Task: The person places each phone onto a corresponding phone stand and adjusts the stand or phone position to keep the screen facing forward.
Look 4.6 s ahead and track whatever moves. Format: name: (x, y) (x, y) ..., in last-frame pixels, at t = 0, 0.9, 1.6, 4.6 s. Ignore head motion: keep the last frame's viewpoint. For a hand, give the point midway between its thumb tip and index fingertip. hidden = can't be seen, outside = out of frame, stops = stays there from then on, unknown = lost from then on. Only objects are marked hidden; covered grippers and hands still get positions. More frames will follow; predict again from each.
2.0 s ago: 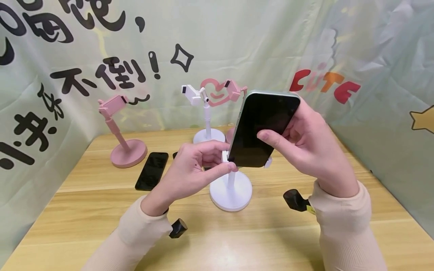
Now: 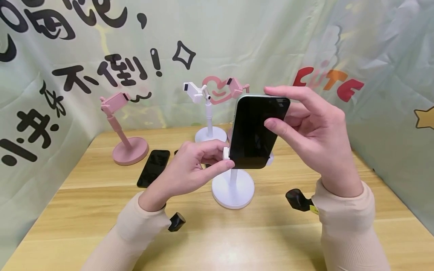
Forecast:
black-screen phone with mint green edge: (258, 132) (255, 138) (253, 145) (251, 147)
right hand: (272, 107) (268, 116) (267, 128) unknown

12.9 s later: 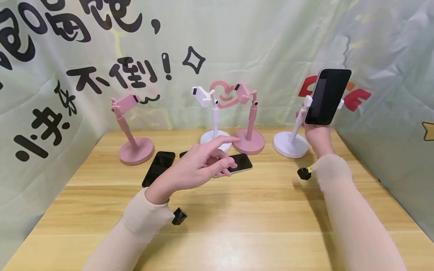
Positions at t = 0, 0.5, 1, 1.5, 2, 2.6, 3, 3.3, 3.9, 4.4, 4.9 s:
left hand: (240, 152) (240, 153) (239, 152) (238, 152) (230, 145) (228, 143) (227, 142) (225, 141) (220, 145) (217, 150) (208, 148)

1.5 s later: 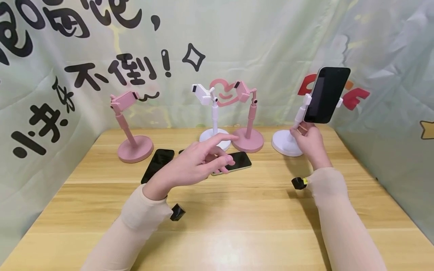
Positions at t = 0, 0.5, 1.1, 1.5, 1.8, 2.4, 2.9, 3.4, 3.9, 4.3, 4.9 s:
pink phone stand: (251, 119) (251, 119) (251, 119) (251, 119) (251, 119) (251, 119) (249, 120) (249, 120) (249, 122) (248, 126) (249, 133)
black-screen phone with silver edge: (235, 162) (235, 162) (235, 162) (235, 162) (235, 162) (235, 162) (235, 162) (235, 162) (235, 162) (223, 167) (224, 172)
left hand: (238, 150) (230, 142) (228, 141) (227, 140) (225, 139) (219, 143) (216, 148) (208, 146) (199, 142) stops
right hand: (300, 123) (296, 126) (286, 123) (278, 123) (271, 118) (261, 108) (255, 105) (254, 106) (254, 107) (255, 110) (255, 115)

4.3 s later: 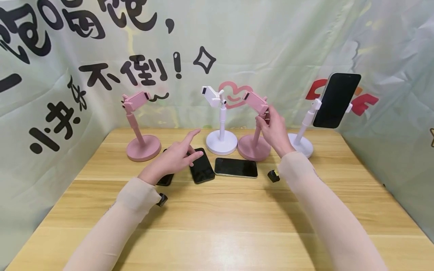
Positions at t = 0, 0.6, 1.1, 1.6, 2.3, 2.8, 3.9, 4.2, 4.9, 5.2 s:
pink phone stand: (258, 129) (259, 135) (259, 142) (260, 151) (260, 162) (255, 170) (241, 186) (238, 192) (239, 178) (241, 174)
right hand: (263, 113) (263, 118) (265, 124) (265, 133) (262, 145) (256, 154) (240, 170) (239, 173) (240, 162) (240, 158)

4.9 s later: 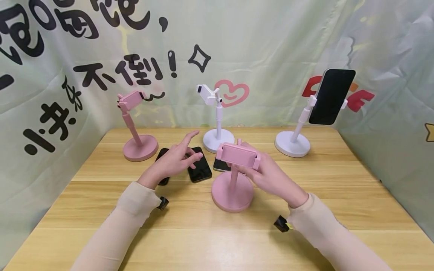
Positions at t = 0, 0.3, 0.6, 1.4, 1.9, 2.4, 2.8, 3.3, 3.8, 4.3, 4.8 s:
black-screen phone with silver edge: (222, 165) (222, 165) (222, 165) (222, 165) (222, 165) (222, 165) (222, 165) (222, 165) (231, 162) (238, 159) (253, 163)
right hand: (235, 161) (236, 157) (238, 154) (238, 155) (237, 155) (237, 155) (239, 157) (249, 148) unknown

